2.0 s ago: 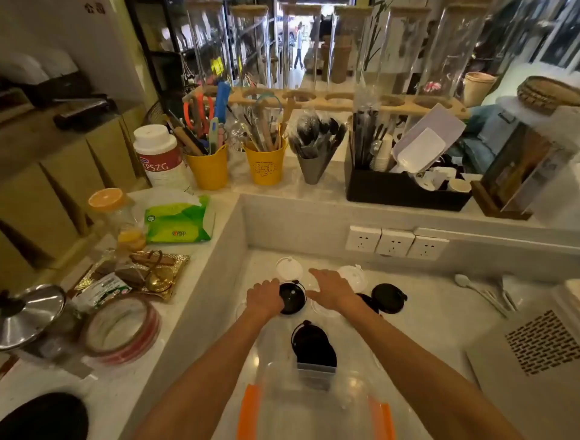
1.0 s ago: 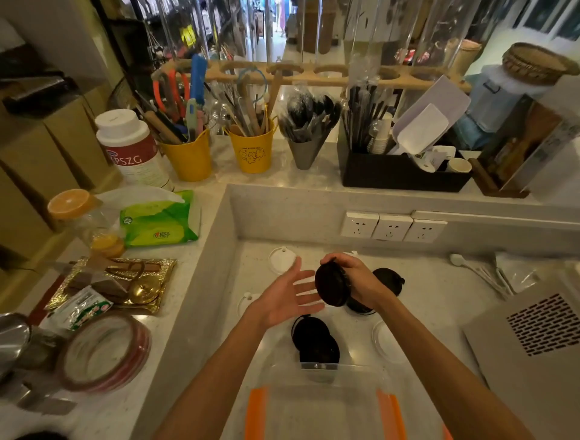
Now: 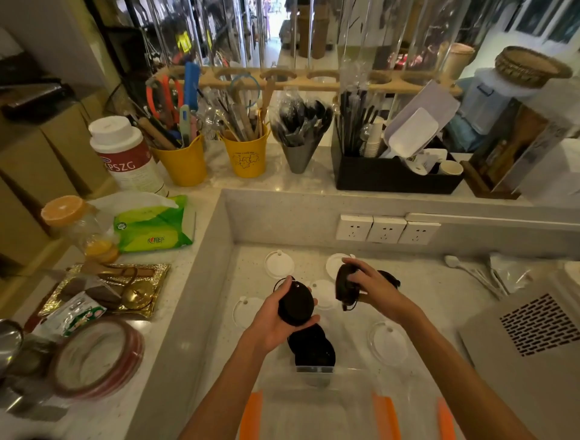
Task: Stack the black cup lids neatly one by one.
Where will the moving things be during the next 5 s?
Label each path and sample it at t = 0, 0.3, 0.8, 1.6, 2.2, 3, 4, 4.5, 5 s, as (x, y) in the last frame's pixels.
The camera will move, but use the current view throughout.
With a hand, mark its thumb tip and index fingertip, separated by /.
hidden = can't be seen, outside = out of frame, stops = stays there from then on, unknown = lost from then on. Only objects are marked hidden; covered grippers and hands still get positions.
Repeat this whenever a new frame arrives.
black cup lid: (295, 303) (310, 322) (282, 320) hidden hidden hidden hidden hidden hidden
black cup lid: (347, 284) (347, 300) (302, 320) (303, 325) (258, 316) (267, 329) hidden hidden hidden
black cup lid: (315, 356) (315, 356) (315, 356) (315, 356) (315, 356) (319, 284) (299, 331) (268, 321) (260, 324)
black cup lid: (306, 337) (306, 337) (306, 337) (306, 337) (306, 337) (306, 337) (306, 337) (306, 337) (304, 326)
left hand: (297, 282)/(305, 286) (304, 289)/(327, 296) (265, 295)/(297, 289) (271, 300)/(304, 289) (255, 291)/(264, 286) (258, 295)/(273, 305) (273, 306)/(298, 296) (262, 297)/(270, 286) (255, 298)/(261, 295)
right hand: (346, 276)/(341, 262) (344, 287)/(337, 268) (314, 302)/(318, 292) (290, 339)/(307, 295) (303, 294)/(310, 281) (332, 293)/(334, 282) (283, 348)/(301, 307) (296, 295)/(300, 274) (300, 341)/(301, 310)

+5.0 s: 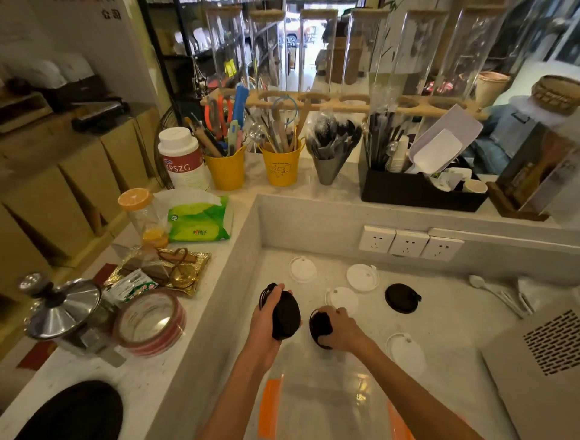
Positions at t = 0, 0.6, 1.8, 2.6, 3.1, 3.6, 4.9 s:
black cup lid: (324, 327) (351, 311) (343, 296) hidden hidden hidden hidden
black cup lid: (401, 298) (401, 298) (399, 296) (349, 329) (341, 326) (338, 323) (333, 410)
left hand: (282, 290)/(287, 290) (334, 282)/(346, 283) (342, 281)/(347, 283) (355, 308)/(352, 298) (321, 292)/(340, 295) (313, 285)/(340, 292) (307, 341)/(315, 333)
right hand: (319, 340)/(321, 312) (345, 318)/(349, 289) (388, 301)/(415, 294) (344, 346)/(354, 312) (332, 342)/(343, 301) (324, 343)/(334, 295) (347, 402)/(344, 389)

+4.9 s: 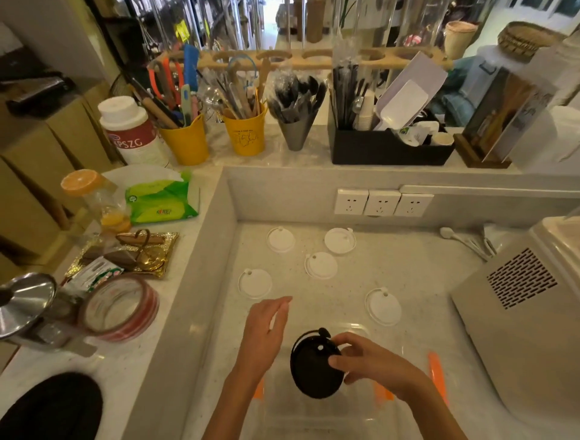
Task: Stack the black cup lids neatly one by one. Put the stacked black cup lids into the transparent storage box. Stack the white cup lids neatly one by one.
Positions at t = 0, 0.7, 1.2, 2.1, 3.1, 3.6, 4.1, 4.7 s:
black cup lid: (316, 366) (296, 381) (295, 382) (295, 381) (294, 359) stops
white cup lid: (256, 283) (256, 283) (256, 283) (256, 283) (256, 283) (270, 275) (256, 272) (253, 266)
white cup lid: (281, 239) (281, 239) (281, 239) (281, 239) (281, 239) (281, 239) (278, 236) (269, 259)
left hand: (286, 307)/(294, 298) (274, 324)/(286, 319) (273, 324)/(284, 318) (273, 325)/(285, 319) (236, 283)/(230, 278) (253, 258)/(253, 261) (246, 248)/(261, 251) (236, 239)/(270, 246)
right hand: (327, 357)/(325, 346) (307, 375)/(311, 366) (308, 370)/(313, 367) (307, 371)/(313, 372) (268, 270)/(271, 264) (277, 269)/(276, 266) (269, 238)/(278, 237) (258, 258)/(263, 234)

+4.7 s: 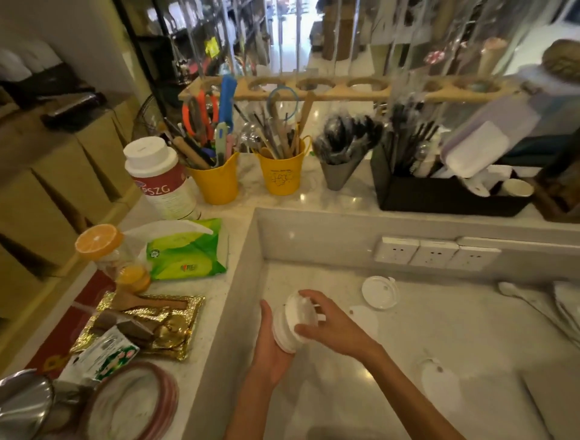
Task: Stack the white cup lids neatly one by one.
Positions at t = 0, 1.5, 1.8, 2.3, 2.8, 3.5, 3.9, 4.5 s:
white cup lid: (363, 321) (322, 343) (330, 344) (315, 337) (308, 344) hidden hidden hidden
white cup lid: (380, 292) (380, 292) (380, 292) (376, 289) (361, 307) (334, 360) (336, 365) (341, 372)
left hand: (268, 299)/(304, 304) (302, 315)/(331, 316) (315, 315)/(344, 318) (322, 316)/(327, 312) (312, 323)/(316, 316) (341, 348)/(336, 318) (356, 380)/(342, 318) (353, 364)/(347, 330)
right hand: (294, 328)/(298, 293) (327, 362)/(335, 324) (324, 367)/(339, 320) (360, 295)/(378, 272) (384, 304)/(381, 280) (330, 390)/(340, 339) (337, 383)/(337, 341) (362, 379)/(353, 349)

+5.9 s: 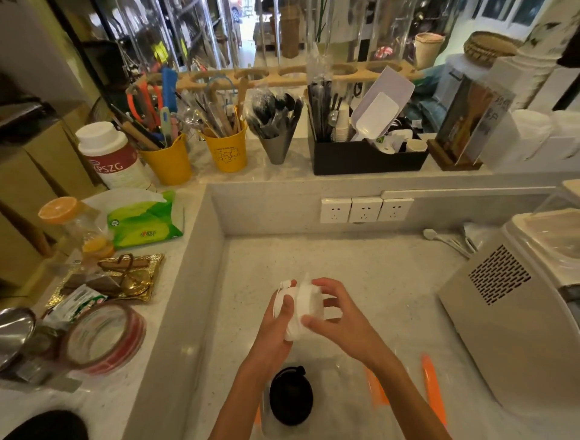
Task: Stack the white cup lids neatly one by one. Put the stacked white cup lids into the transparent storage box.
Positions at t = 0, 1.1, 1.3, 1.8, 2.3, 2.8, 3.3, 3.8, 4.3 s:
white cup lid: (307, 308) (315, 329) (321, 349) (337, 379) (331, 393) stops
left hand: (296, 293)/(297, 281) (301, 315)/(304, 305) (312, 348)/(304, 339) (297, 396)/(292, 370) (294, 392)/(296, 365) (293, 395)/(295, 363) (299, 392)/(297, 358) (295, 396)/(297, 357) (300, 396)/(290, 375)
right hand: (302, 318)/(314, 281) (314, 326)/(313, 302) (315, 357)/(319, 314) (334, 414)/(316, 358) (330, 419)/(314, 370) (319, 404)/(316, 369) (329, 409)/(312, 367) (325, 414)/(311, 378) (318, 407)/(324, 372)

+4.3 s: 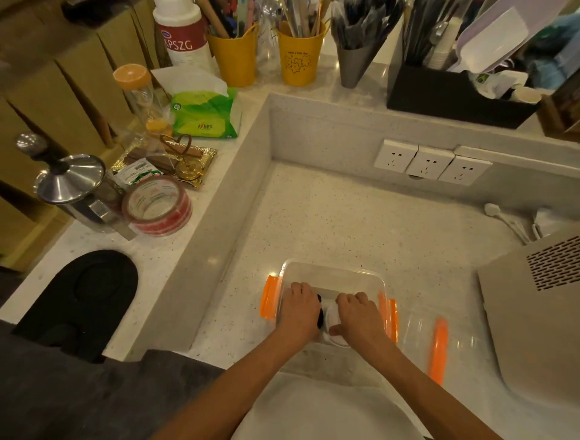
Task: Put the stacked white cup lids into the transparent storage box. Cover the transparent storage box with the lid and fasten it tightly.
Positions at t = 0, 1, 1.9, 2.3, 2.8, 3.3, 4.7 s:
transparent box lid with orange handle: (439, 354) (439, 354) (439, 354) (443, 362) (474, 389) (391, 277) (332, 307)
left hand: (312, 314)/(307, 295) (320, 298)/(328, 281) (381, 274)/(393, 264) (439, 331)/(448, 303) (473, 335)/(465, 335) (350, 232)/(343, 232) (282, 291)/(281, 280)
right hand: (326, 327)/(339, 302) (346, 298)/(347, 290) (472, 355)/(457, 354) outside outside (441, 300)/(436, 307) (389, 322)/(388, 300)

